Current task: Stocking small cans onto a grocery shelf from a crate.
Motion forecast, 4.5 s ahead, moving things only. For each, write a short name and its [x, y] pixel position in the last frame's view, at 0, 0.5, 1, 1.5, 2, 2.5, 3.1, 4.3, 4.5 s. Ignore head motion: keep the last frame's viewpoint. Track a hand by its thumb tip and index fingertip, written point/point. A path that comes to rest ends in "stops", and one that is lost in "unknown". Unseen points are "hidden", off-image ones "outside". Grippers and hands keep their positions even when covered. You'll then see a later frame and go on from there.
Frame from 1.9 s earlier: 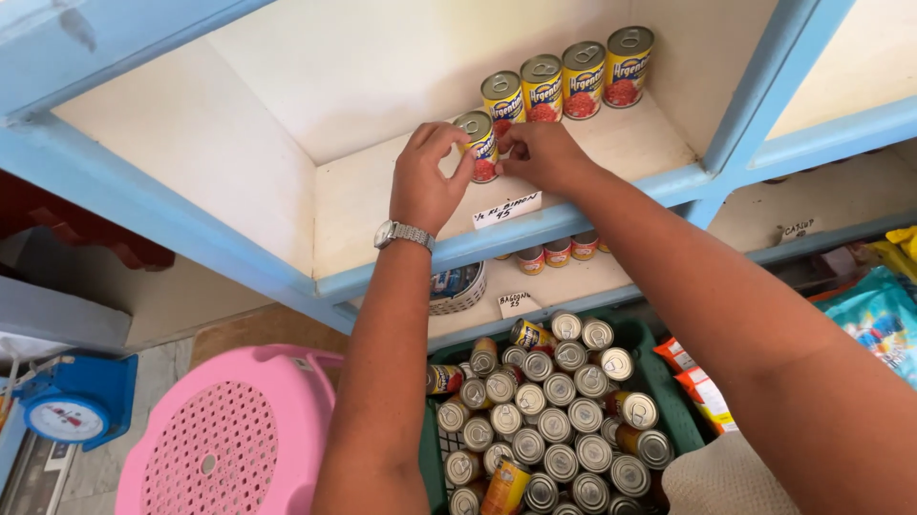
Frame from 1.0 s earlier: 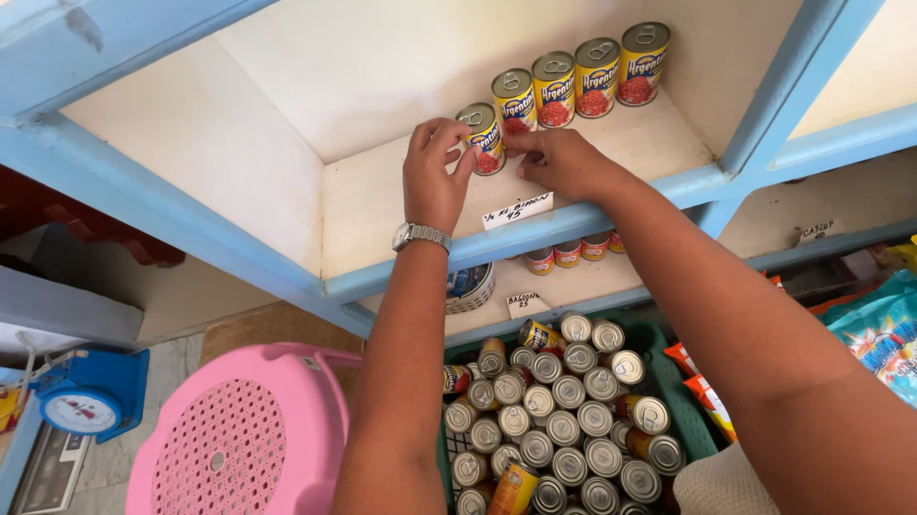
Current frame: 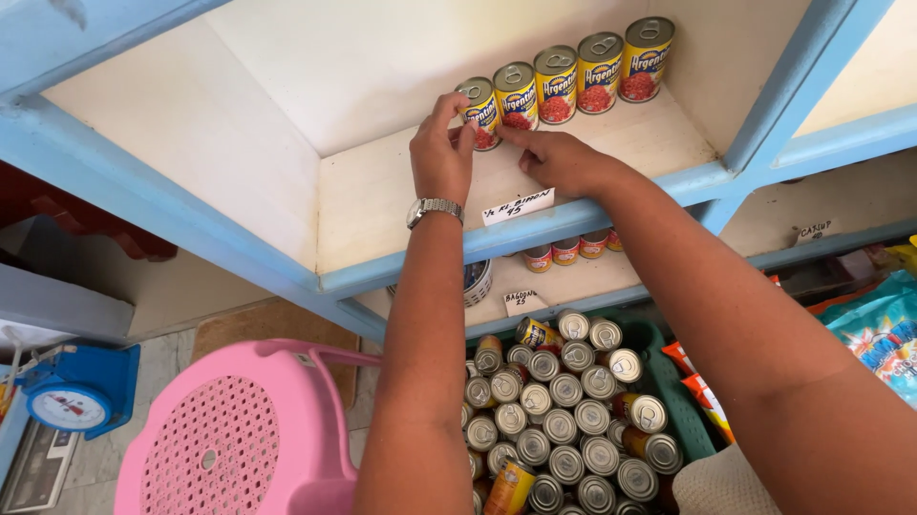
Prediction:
yellow Argentina can: [480, 113] [481, 113] [484, 110] [461, 126] stops
yellow Argentina can: [510, 489] [510, 489] [510, 489] [510, 489] [510, 489] [495, 479] [479, 439] [509, 412] [508, 413]
left hand: [472, 124]/[464, 98] [473, 124]/[466, 96] [476, 132]/[468, 93] [419, 217]/[399, 188] [478, 492]/[472, 495] [477, 508]/[478, 511] [461, 467]/[463, 426] [492, 447]/[500, 434] [486, 449]/[492, 424]
right hand: [523, 164]/[497, 126] [527, 164]/[503, 123] [540, 167]/[504, 127] [551, 136]/[528, 113] [505, 349]/[491, 342] [530, 465]/[514, 462] [523, 454]/[496, 446] [524, 393]/[496, 382] [528, 402]/[506, 388]

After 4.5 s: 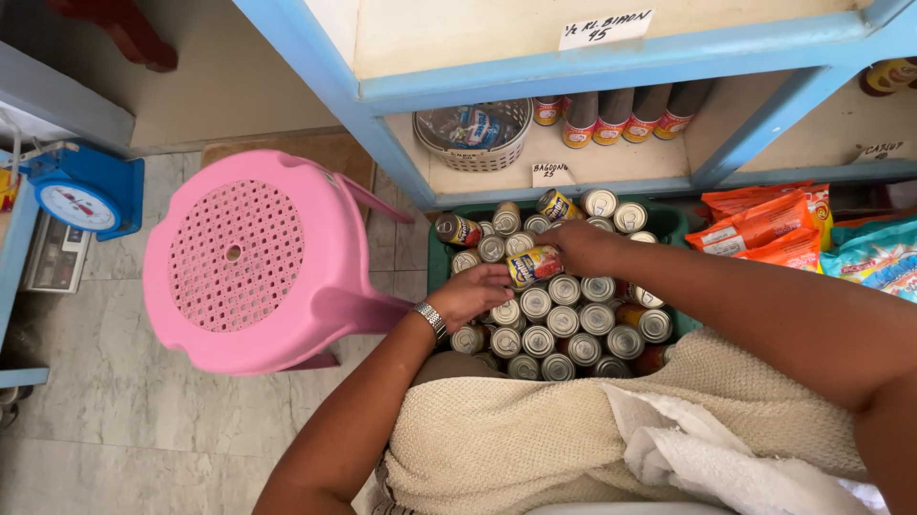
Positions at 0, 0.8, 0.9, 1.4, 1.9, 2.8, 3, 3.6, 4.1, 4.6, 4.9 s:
yellow Argentina can: [534, 266] [519, 232] [517, 223] [517, 162] outside outside outside outside outside outside outside
left hand: [509, 294]/[515, 276] [504, 245]/[504, 215] [507, 234]/[503, 208] [502, 189]/[492, 169] [530, 7]/outside outside outside outside outside outside outside
right hand: [556, 258]/[536, 243] [544, 250]/[530, 228] [541, 241]/[528, 219] [545, 193]/[534, 158] outside outside outside outside outside outside outside

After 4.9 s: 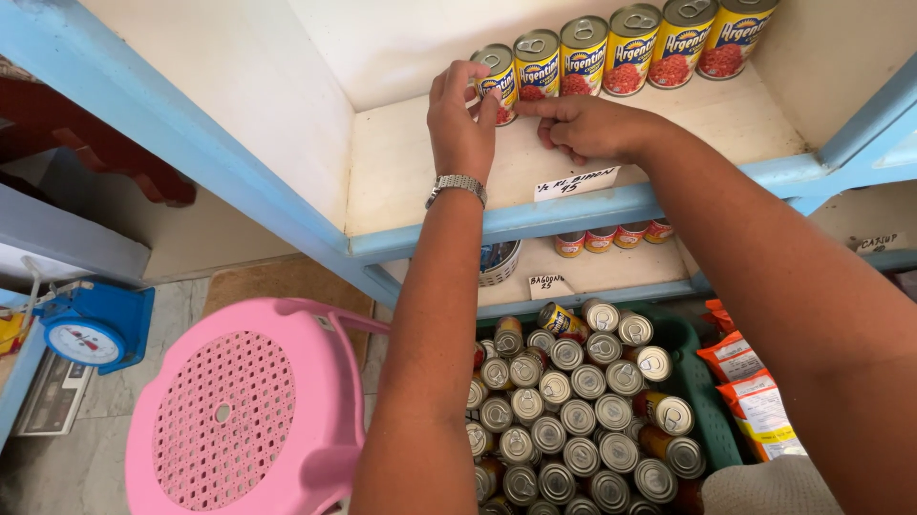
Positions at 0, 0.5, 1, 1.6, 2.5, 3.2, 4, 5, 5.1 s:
yellow Argentina can: [625, 378] [625, 378] [625, 378] [625, 378] [625, 378] [625, 381] [618, 379] [586, 339] [581, 339]
left hand: [495, 94]/[484, 72] [496, 98]/[487, 76] [497, 94]/[462, 52] [476, 282]/[467, 260] [588, 392]/[596, 379] [625, 404]/[623, 367] [618, 371]/[598, 347] [576, 324]/[560, 309] [569, 322]/[556, 306]
right hand: [551, 137]/[516, 112] [550, 141]/[512, 114] [556, 145]/[511, 124] [687, 175]/[633, 156] [642, 378]/[611, 365] [645, 376]/[633, 376] [649, 373]/[627, 350] [614, 333]/[601, 331] [614, 335]/[600, 327]

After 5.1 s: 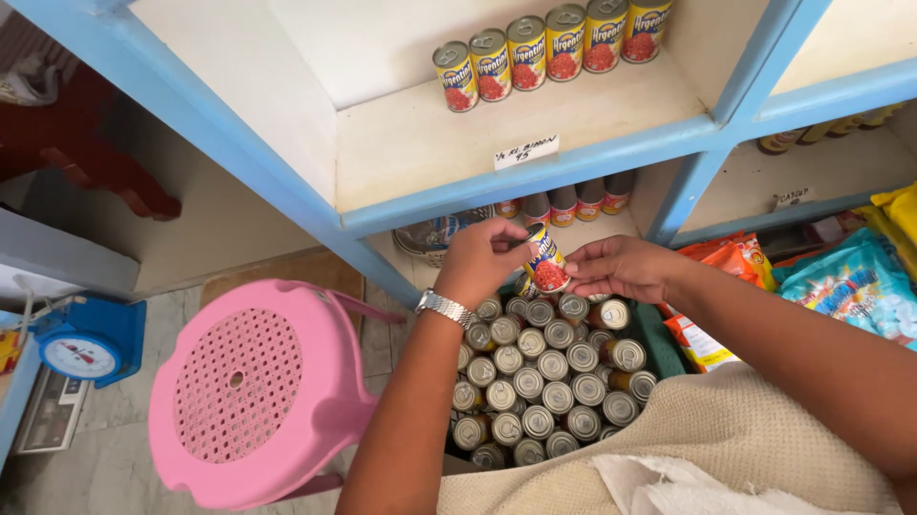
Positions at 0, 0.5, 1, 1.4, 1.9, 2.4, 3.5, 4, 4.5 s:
yellow Argentina can: [545, 259] [525, 242] [448, 185] [370, 159] [367, 148] [368, 146] [394, 100] [397, 95] [401, 92]
left hand: [534, 248]/[524, 239] [513, 226]/[505, 217] [436, 185]/[430, 162] [376, 168]/[358, 148] [366, 187]/[351, 145] [364, 193]/[354, 140] [391, 139]/[377, 80] [400, 138]/[379, 76] [407, 137]/[381, 73]
right hand: [576, 268]/[565, 266] [561, 251]/[553, 255] [489, 225]/[479, 201] [405, 197]/[407, 167] [400, 177]/[406, 144] [390, 177]/[405, 147] [422, 138]/[417, 111] [420, 152]/[417, 107] [420, 144]/[421, 105]

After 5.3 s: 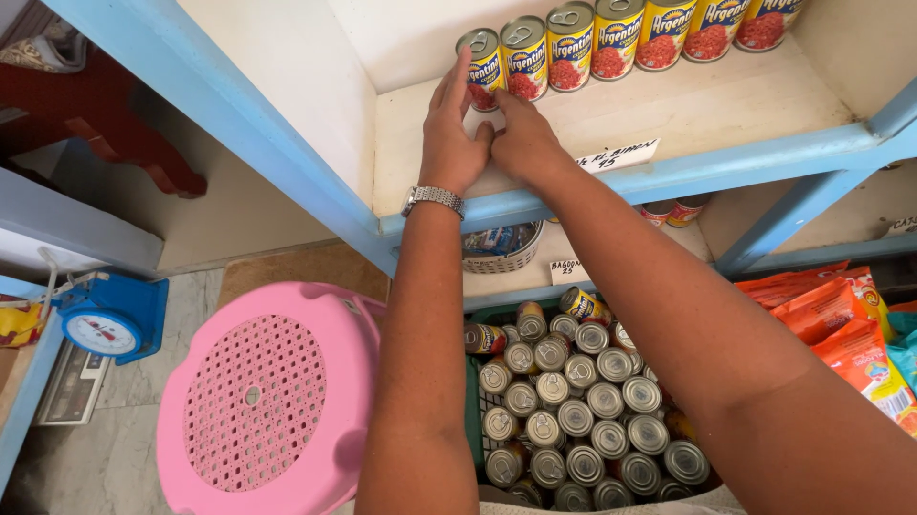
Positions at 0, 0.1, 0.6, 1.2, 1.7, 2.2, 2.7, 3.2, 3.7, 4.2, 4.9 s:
yellow Argentina can: [696, 410] [696, 410] [696, 410] [696, 410] [696, 410] [692, 397] [688, 386] [664, 324] [666, 312] [636, 292] [464, 207]
left hand: [485, 126]/[464, 46] [486, 127]/[465, 45] [477, 125]/[454, 46] [513, 271]/[510, 258] [657, 389]/[676, 385] [685, 403]/[704, 388] [678, 372]/[675, 352] [641, 306]/[626, 298] [646, 288]/[633, 268] [596, 252]/[589, 236] [442, 194]/[432, 169]
right hand: [495, 135]/[500, 90] [495, 137]/[499, 89] [487, 126]/[497, 93] [519, 251]/[509, 231] [702, 357]/[671, 346] [685, 366]/[674, 372] [676, 347]/[661, 355] [672, 331]/[642, 311] [668, 305]/[646, 298] [655, 287]/[626, 279] [500, 219]/[494, 179]

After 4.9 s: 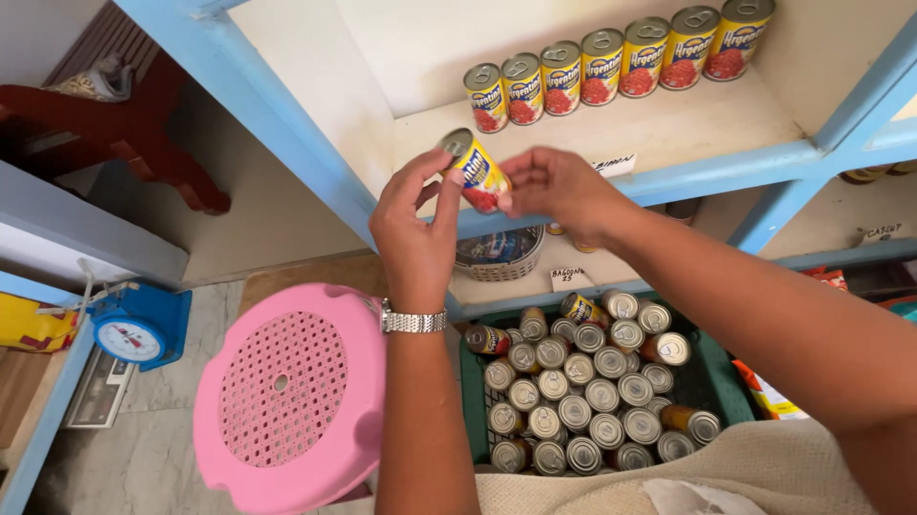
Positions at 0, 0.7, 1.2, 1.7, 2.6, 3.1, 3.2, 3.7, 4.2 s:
yellow Argentina can: [477, 170] [451, 146] [441, 153] [439, 141] [449, 123] [454, 115] stops
left hand: [458, 172]/[450, 153] [423, 179]/[433, 131] [421, 190]/[422, 146] [424, 180]/[424, 130] [438, 155]/[439, 106] [443, 146]/[443, 95] [442, 146]/[444, 96] [440, 143]/[444, 93] [448, 138]/[445, 94]
right hand: [503, 204]/[498, 173] [484, 176]/[477, 148] [469, 174]/[463, 152] [467, 167]/[470, 150] [475, 163]/[467, 148] [484, 169]/[472, 131] stops

